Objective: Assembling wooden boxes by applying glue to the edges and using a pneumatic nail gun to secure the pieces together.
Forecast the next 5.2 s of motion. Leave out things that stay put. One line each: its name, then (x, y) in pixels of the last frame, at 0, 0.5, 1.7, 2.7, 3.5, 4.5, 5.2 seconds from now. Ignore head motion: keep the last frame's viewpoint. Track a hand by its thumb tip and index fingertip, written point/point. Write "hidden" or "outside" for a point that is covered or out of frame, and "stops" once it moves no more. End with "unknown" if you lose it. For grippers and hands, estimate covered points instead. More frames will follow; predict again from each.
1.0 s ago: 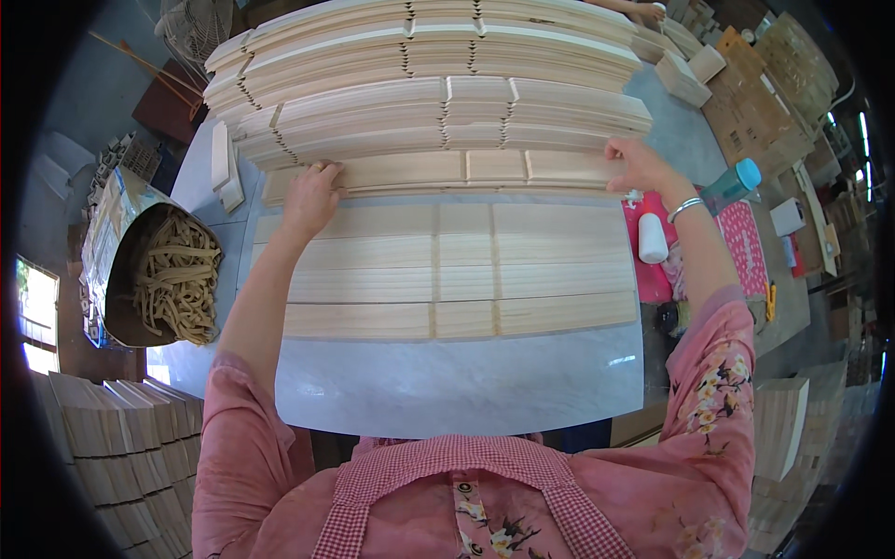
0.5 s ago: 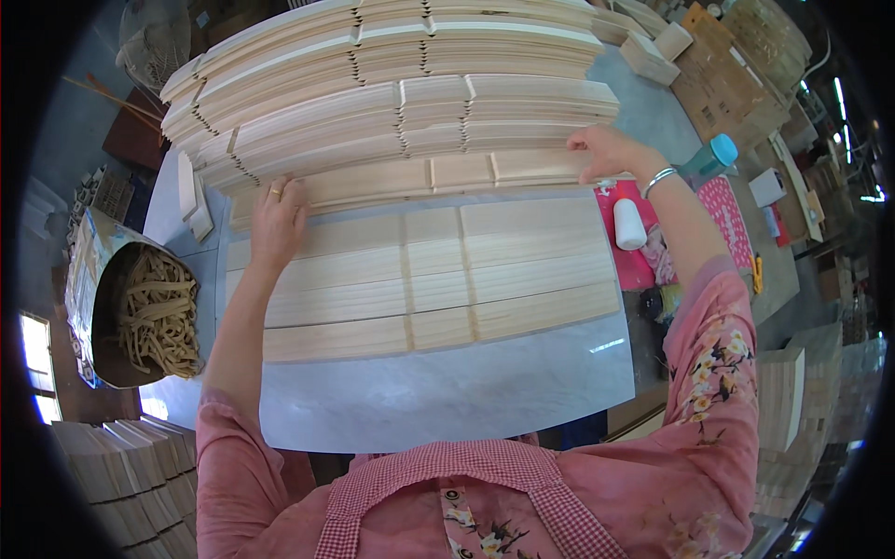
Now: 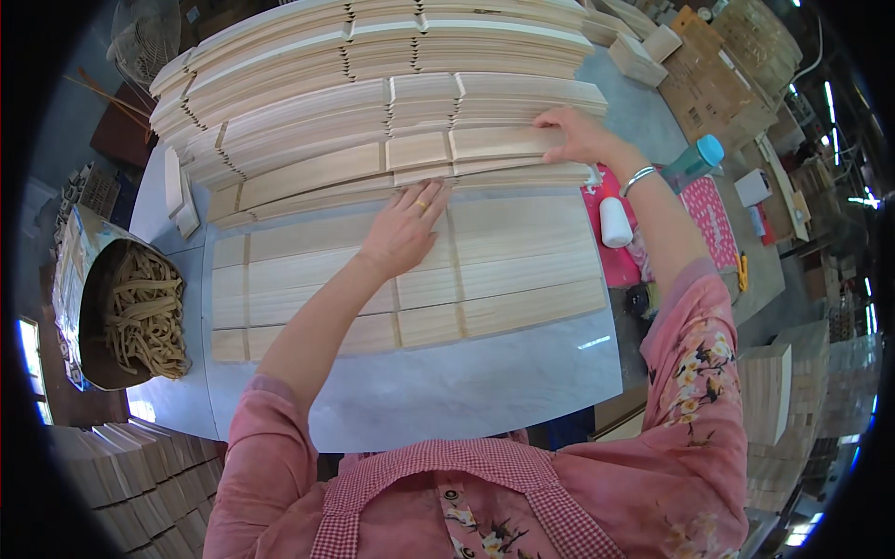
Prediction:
long grooved wooden plank: (386, 155) (392, 148) (397, 237) (423, 355) (431, 358) (431, 347) (410, 353)
left hand: (431, 224)/(445, 190) (459, 211)/(462, 170) (255, 238)/(263, 233) (274, 381)/(266, 353) (241, 373)/(213, 354) (240, 361)/(215, 341) (246, 378)/(222, 346)
right hand: (552, 160)/(539, 130) (558, 143)/(549, 117) (615, 205)/(608, 206) (567, 356)/(568, 340) (596, 331)/(607, 319) (599, 312)/(604, 300) (598, 326)/(607, 297)

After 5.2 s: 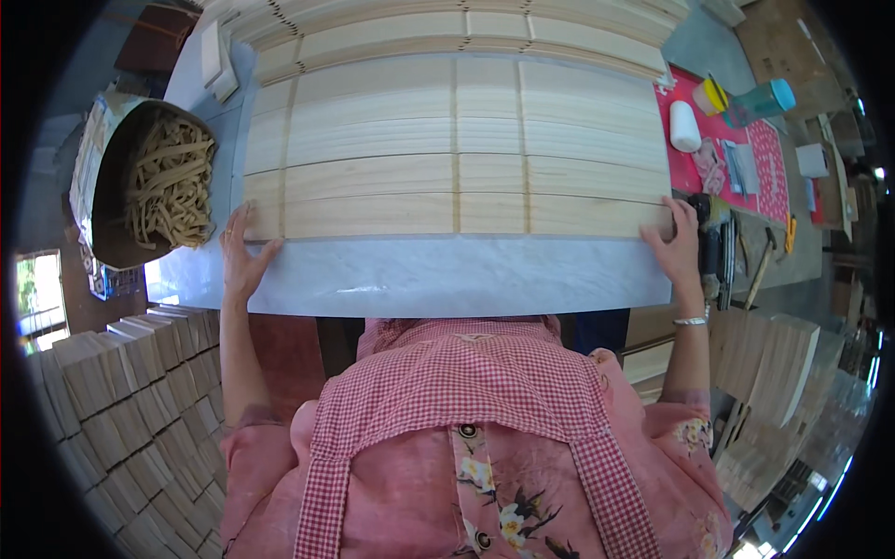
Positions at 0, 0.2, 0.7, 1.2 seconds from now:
left hand: (273, 240)/(250, 207) (274, 241)/(252, 207) (290, 241)/(279, 191) (441, 100)/(421, 64)
right hand: (655, 227)/(668, 200) (653, 242)/(666, 203) (609, 234)/(621, 186) (503, 238)/(501, 188)

